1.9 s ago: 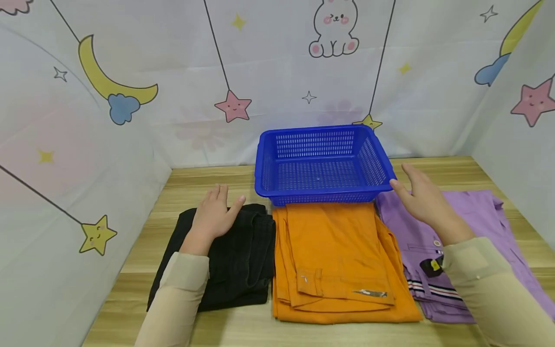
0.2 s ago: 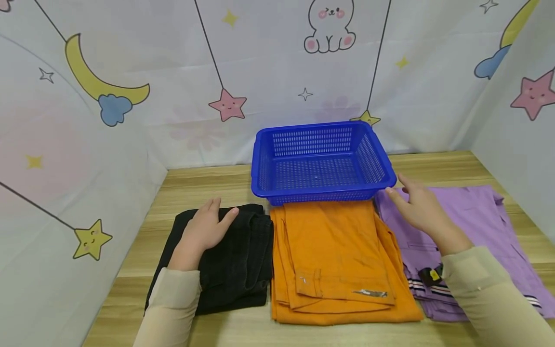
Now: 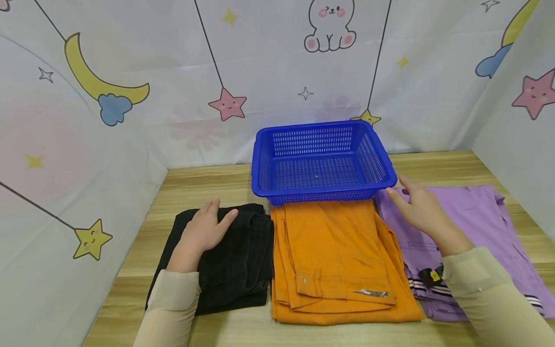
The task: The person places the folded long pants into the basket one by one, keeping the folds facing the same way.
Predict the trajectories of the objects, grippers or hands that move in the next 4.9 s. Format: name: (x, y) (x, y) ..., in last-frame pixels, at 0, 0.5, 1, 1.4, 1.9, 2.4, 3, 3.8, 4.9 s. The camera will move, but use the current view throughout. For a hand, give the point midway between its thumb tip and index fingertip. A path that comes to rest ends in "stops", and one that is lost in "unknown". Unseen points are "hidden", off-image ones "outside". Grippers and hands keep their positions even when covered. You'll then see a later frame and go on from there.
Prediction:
right hand: (386, 180) (383, 184) (381, 190) (376, 195) (370, 199) (361, 202) (354, 204) (349, 209) (337, 214)

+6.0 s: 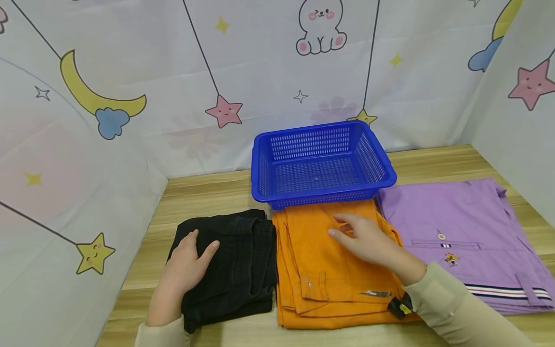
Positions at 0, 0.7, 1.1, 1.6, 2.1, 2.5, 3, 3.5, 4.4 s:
right hand: (325, 222) (319, 226) (314, 227) (308, 231) (302, 234) (297, 237) (290, 240) (283, 242) (276, 243)

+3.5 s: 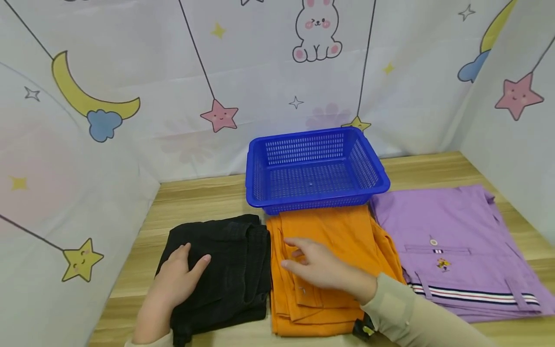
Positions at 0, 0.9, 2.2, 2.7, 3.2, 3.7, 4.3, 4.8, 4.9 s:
left hand: (197, 248) (194, 248) (188, 252) (186, 257) (179, 263) (171, 268) (167, 269) stops

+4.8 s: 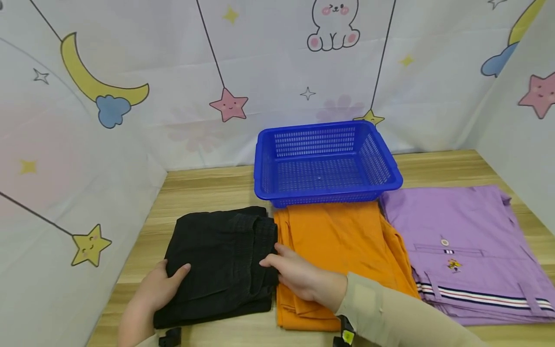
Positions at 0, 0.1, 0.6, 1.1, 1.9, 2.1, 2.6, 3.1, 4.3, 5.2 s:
folded black pants: (219, 264) (219, 264) (219, 264) (217, 265) (216, 265) (216, 265) (216, 265) (217, 265) (213, 268) (206, 267)
left hand: (174, 259) (174, 259) (175, 257) (172, 257) (169, 262) (170, 263) (168, 264) (166, 265) (161, 268) (149, 270)
right hand: (265, 250) (266, 249) (266, 248) (260, 251) (248, 251) (246, 248) (251, 245) (251, 243) (254, 238) (253, 235)

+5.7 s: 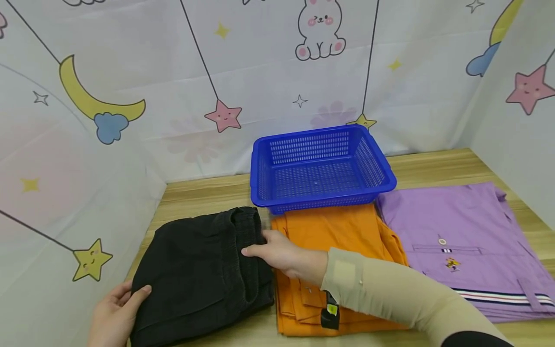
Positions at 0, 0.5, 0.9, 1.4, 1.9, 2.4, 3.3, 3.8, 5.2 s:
folded black pants: (204, 273) (201, 269) (200, 267) (199, 264) (198, 263) (196, 263) (198, 257) (202, 253) (216, 245)
left hand: (145, 279) (143, 273) (143, 271) (142, 268) (141, 268) (137, 267) (142, 260) (144, 257) (156, 250)
right hand: (249, 238) (246, 234) (243, 232) (244, 228) (243, 226) (241, 225) (246, 217) (253, 214) (259, 211)

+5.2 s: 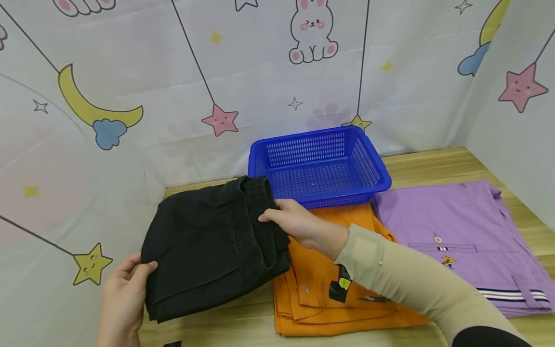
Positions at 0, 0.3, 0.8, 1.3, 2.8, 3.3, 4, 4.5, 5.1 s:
folded black pants: (213, 247) (215, 245) (217, 245) (219, 242) (230, 235) (235, 232) (243, 227) (249, 224) (255, 223)
left hand: (154, 253) (155, 251) (160, 249) (161, 247) (173, 239) (180, 236) (187, 232) (193, 229) (200, 231)
right hand: (255, 212) (256, 211) (257, 211) (260, 209) (269, 206) (273, 204) (279, 201) (284, 198) (289, 198)

